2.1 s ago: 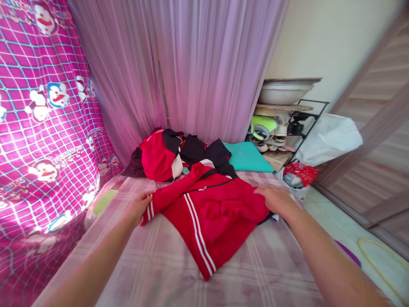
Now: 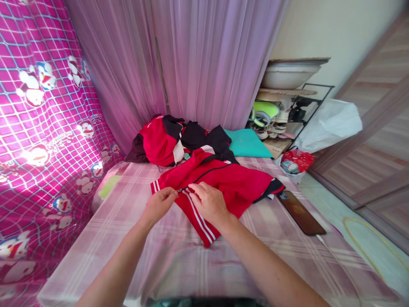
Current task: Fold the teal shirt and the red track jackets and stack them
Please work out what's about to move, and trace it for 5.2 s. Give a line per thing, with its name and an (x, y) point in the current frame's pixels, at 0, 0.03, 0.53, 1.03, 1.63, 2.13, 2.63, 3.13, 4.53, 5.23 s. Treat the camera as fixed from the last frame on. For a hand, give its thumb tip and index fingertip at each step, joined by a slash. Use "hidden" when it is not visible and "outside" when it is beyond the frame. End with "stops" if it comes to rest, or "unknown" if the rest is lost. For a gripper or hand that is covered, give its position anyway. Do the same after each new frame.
left hand: (178, 193)/(176, 201) (179, 194)/(176, 201) (156, 196)/(153, 197) unknown
right hand: (193, 192)/(189, 185) (190, 193)/(186, 185) (193, 194)/(190, 193) (201, 191)/(196, 190) (196, 205)/(192, 206) (193, 202)/(194, 218) (190, 203)/(190, 208) (192, 212)/(193, 215) (191, 211)/(191, 213) (190, 207)/(193, 213)

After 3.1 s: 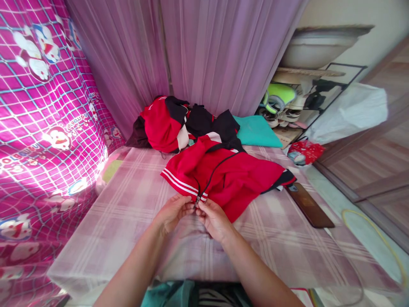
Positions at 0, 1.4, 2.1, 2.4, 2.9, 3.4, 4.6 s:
right hand: (199, 202)/(199, 203) (198, 200)/(197, 202) (197, 196)/(199, 202) (201, 190)/(203, 196) (196, 197)/(198, 203) (198, 198)/(197, 202) (198, 200)/(199, 204)

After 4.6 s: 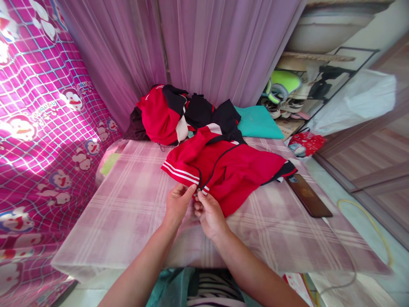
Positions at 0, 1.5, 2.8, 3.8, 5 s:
left hand: (197, 185)/(194, 188) (202, 189)/(199, 190) (210, 192)/(207, 196) (211, 193)/(208, 189) (209, 191)/(205, 191)
right hand: (198, 192)/(198, 195) (214, 198)/(208, 197) (216, 207)/(211, 205) (213, 197)/(210, 199) (212, 193)/(209, 200)

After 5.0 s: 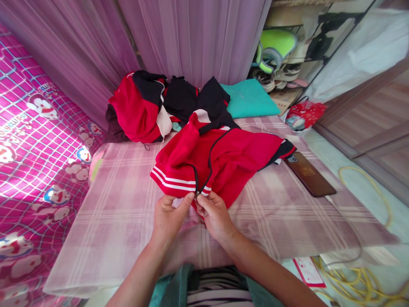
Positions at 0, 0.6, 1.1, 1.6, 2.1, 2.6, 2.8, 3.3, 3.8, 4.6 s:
red track jacket with blue badge: (217, 159) (212, 160) (212, 161) (208, 164) (209, 165) (208, 162) (208, 162) (209, 162) (207, 163) (206, 164)
left hand: (195, 193)/(193, 192) (190, 193)/(191, 195) (187, 196)/(189, 198) (180, 196)/(183, 196) (174, 192)/(176, 195) (170, 191)/(173, 196) (169, 190)/(172, 189) (166, 188)/(165, 192) (150, 185)/(155, 185) (148, 192)/(151, 189)
right hand: (199, 195)/(199, 201) (193, 195)/(195, 200) (187, 191)/(191, 195) (177, 206)/(183, 206) (180, 199)/(184, 191) (182, 189)/(179, 188) (180, 186)/(178, 185) (176, 182)/(179, 184) (160, 176)/(162, 183) (171, 171)/(175, 171)

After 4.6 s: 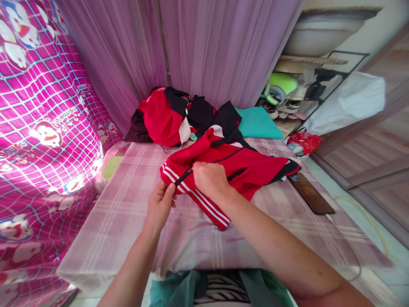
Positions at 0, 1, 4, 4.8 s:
red track jacket with blue badge: (227, 169) (200, 175) (206, 148) (207, 157)
left hand: (178, 185)/(176, 185) (134, 175)/(132, 178) (168, 172)/(161, 174) (145, 165)/(144, 163)
right hand: (196, 171)/(196, 173) (263, 145)/(261, 149) (260, 173)/(259, 172) (284, 165)/(287, 166)

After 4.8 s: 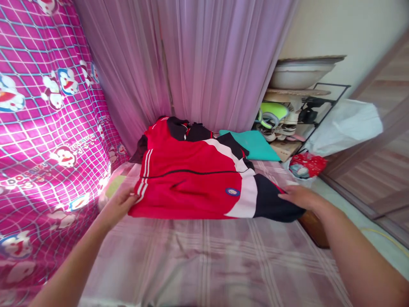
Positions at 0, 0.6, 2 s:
red track jacket with blue badge: (201, 179) (210, 189) (205, 192)
left hand: (141, 187)/(141, 185) (140, 228)/(144, 210) (177, 213)/(176, 207)
right hand: (280, 189)/(283, 190) (292, 197)/(292, 187) (199, 212)/(200, 203)

